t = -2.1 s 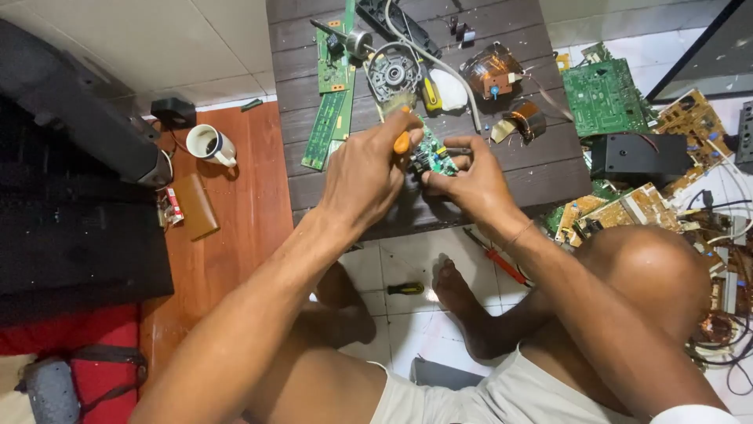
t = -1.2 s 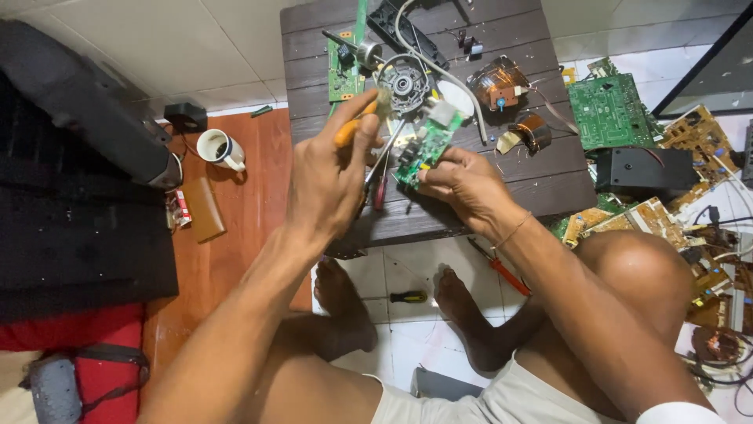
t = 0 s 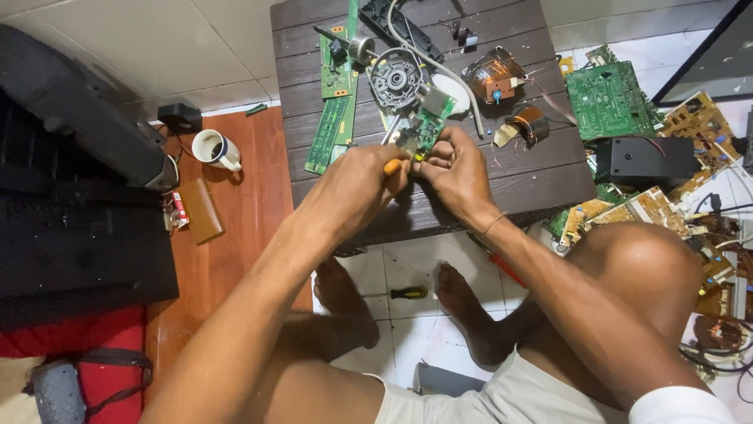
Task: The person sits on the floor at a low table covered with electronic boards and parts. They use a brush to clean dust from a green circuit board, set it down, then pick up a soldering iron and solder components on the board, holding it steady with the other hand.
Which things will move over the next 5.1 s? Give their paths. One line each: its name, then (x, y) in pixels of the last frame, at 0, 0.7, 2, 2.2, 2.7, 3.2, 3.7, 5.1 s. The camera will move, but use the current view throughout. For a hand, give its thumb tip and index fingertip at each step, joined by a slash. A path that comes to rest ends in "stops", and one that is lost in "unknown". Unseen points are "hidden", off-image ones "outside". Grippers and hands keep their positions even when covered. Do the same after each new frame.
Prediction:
orange-handled paint brush: (400, 160) (389, 154) (378, 142) (384, 149) (387, 129) (385, 131) (404, 150) (410, 152)
small green circuit board with RCA jacks and metal tuner: (427, 122) (434, 121) (444, 117) (441, 117) (442, 120) (444, 124) (457, 122) (441, 120)
left hand: (398, 174)/(408, 169) (393, 158)/(395, 158) (387, 137)/(375, 150) (388, 151)/(379, 166) (387, 126)/(402, 124) (386, 125)/(402, 129) (401, 141)/(410, 158) (413, 151)/(422, 155)
right hand: (415, 169)/(427, 135) (424, 158)/(438, 127) (430, 149)/(445, 122) (429, 149)/(442, 119) (434, 155)/(442, 119) (434, 159)/(437, 109) (439, 147)/(439, 104) (464, 100)/(445, 103)

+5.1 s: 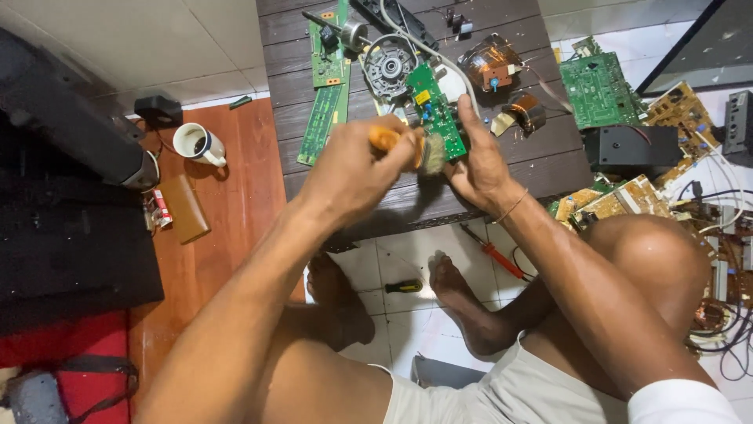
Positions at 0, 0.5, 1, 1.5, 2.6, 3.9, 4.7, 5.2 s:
orange-handled paint brush: (408, 145) (394, 122) (402, 162) (372, 117) (351, 75) (391, 127) (353, 107) (349, 59)
small green circuit board with RCA jacks and metal tuner: (437, 112) (437, 116) (438, 119) (433, 128) (430, 132) (431, 126) (430, 73) outside
left hand: (412, 143)/(420, 148) (390, 114)/(407, 118) (399, 154)/(409, 175) (372, 105)/(382, 116) (353, 81)/(355, 62) (387, 132)/(397, 118) (345, 101)/(360, 99) (341, 56)/(358, 53)
right hand: (460, 92)/(439, 96) (468, 89)/(434, 107) (472, 94)/(432, 116) (454, 106)/(428, 111) (451, 111)/(424, 113) (420, 153)/(418, 103) (414, 111)/(433, 68) (436, 25)/outside

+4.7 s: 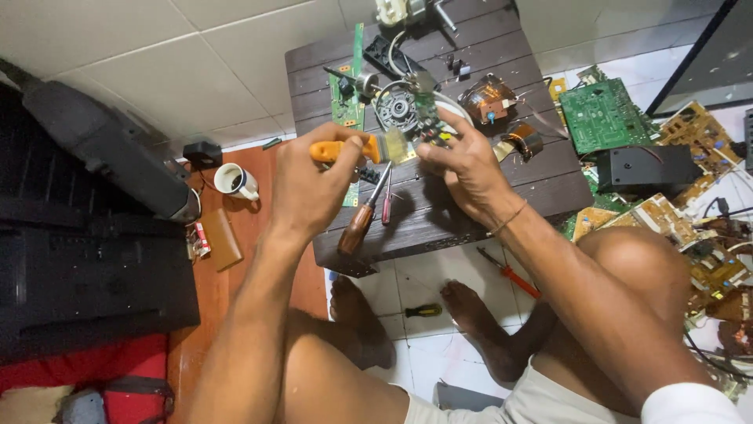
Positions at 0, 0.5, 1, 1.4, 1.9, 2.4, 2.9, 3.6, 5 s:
orange-handled paint brush: (360, 148) (354, 111) (342, 99) (345, 91) (375, 103) (402, 103) (406, 108) (390, 81) (400, 83)
small green circuit board with RCA jacks and metal tuner: (431, 115) (435, 7) (449, 30) (452, 33) (455, 51) (432, 62) (420, 62) (419, 62) (425, 82)
left hand: (353, 144)/(366, 141) (347, 109)/(362, 105) (330, 99)/(347, 86) (338, 89)/(356, 81) (375, 111)/(384, 95) (404, 114)/(408, 100) (408, 113)/(409, 105) (389, 87)/(400, 75) (403, 101)/(409, 76)
right hand: (417, 149)/(435, 110) (427, 80)/(424, 10) (449, 45)/(443, 26) (446, 47)/(448, 28) (443, 63)/(448, 25) (477, 29)/(435, 20) (466, 30)/(429, 8) (466, 33)/(429, 8) (470, 31)/(404, 23)

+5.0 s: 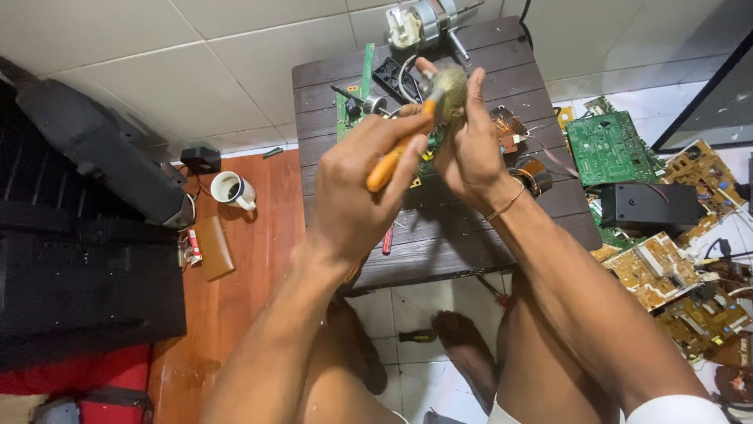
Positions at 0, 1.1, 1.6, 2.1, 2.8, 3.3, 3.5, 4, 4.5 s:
orange-handled paint brush: (416, 127) (401, 138) (358, 114) (358, 122) (368, 134) (384, 142) (380, 136) (393, 155) (394, 147)
small green circuit board with RCA jacks and metal tuner: (438, 118) (441, 141) (446, 140) (449, 146) (461, 149) stops
left hand: (419, 145)/(426, 121) (395, 148)/(404, 135) (354, 120)/(362, 107) (347, 126)/(363, 117) (360, 133)/(383, 123) (381, 141)/(399, 132) (369, 134)/(389, 123) (386, 156)/(401, 154) (383, 148)/(402, 142)
right hand: (485, 74)/(419, 59) (472, 78)/(407, 90) (474, 74)/(429, 104) (460, 79)/(427, 102) (461, 78)/(424, 121) (451, 74)/(390, 111) (449, 84)/(411, 127) (445, 84)/(408, 115) (445, 88)/(414, 109)

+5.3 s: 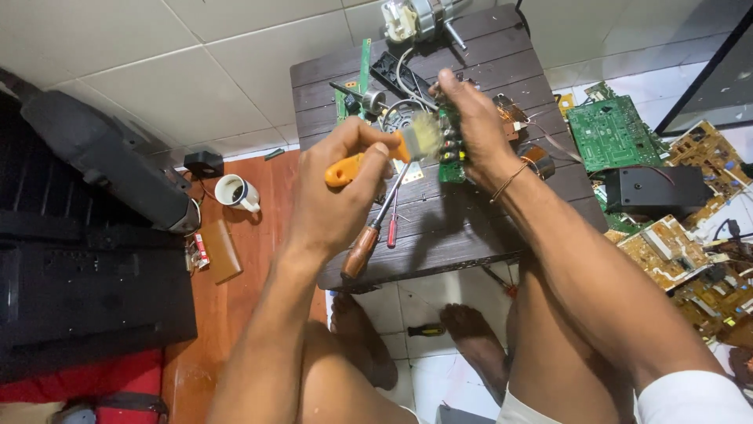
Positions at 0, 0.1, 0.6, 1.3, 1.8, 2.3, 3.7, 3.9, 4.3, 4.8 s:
orange-handled paint brush: (386, 151) (400, 165) (401, 184) (382, 151) (394, 146) (403, 161) (387, 145) (402, 138) (367, 127) (345, 135)
small green circuit board with RCA jacks and metal tuner: (451, 135) (447, 137) (455, 118) (446, 113) (426, 128) stops
left hand: (381, 154)/(391, 153) (395, 174)/(406, 172) (399, 179)/(404, 191) (380, 151)/(392, 149) (394, 154)/(405, 145) (398, 165)/(409, 158) (388, 150)/(386, 145) (397, 149)/(401, 140) (368, 133)/(374, 127) (347, 144)/(351, 128)
right hand: (447, 76)/(433, 97) (440, 81)/(428, 99) (442, 87)/(453, 77) (445, 83)/(442, 85) (451, 75)/(422, 86) (440, 66)/(402, 99) (458, 77)/(440, 65) (457, 75)/(421, 67) (464, 68)/(426, 63) (450, 69)/(415, 89)

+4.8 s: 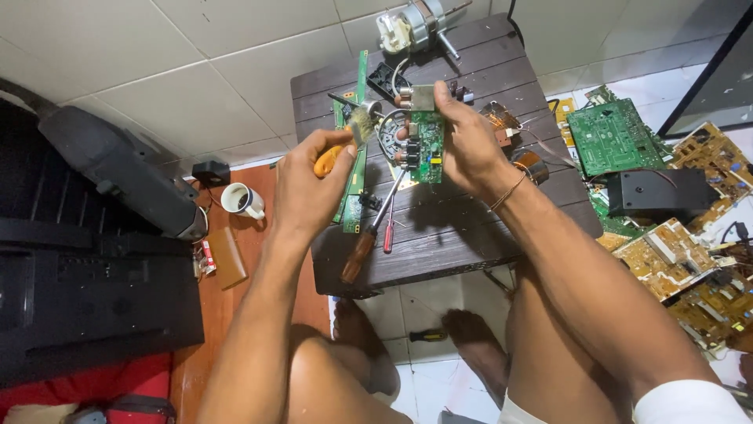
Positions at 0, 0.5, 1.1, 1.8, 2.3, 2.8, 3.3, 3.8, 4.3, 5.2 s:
orange-handled paint brush: (345, 144) (363, 160) (372, 169) (366, 189) stops
small green circuit board with RCA jacks and metal tuner: (424, 135) (425, 139) (424, 144) (409, 153) (402, 156) (403, 148) (403, 143) (398, 145) (396, 175) (407, 186)
left hand: (346, 152)/(351, 137) (372, 174)/(371, 155) (382, 198)/(377, 167) (363, 138)/(369, 127) (375, 150)/(370, 135) (381, 158)/(382, 135) (384, 160)/(379, 138) (387, 164)/(379, 141) (392, 169)/(387, 132) (398, 176)/(396, 134)
right hand: (445, 79)/(412, 99) (435, 76)/(402, 100) (407, 120)/(401, 111) (385, 147)/(383, 136) (388, 165)/(380, 144) (385, 162)/(385, 136) (393, 168)/(397, 139) (395, 169)/(388, 129) (403, 167)/(373, 123) (408, 174)/(368, 123)

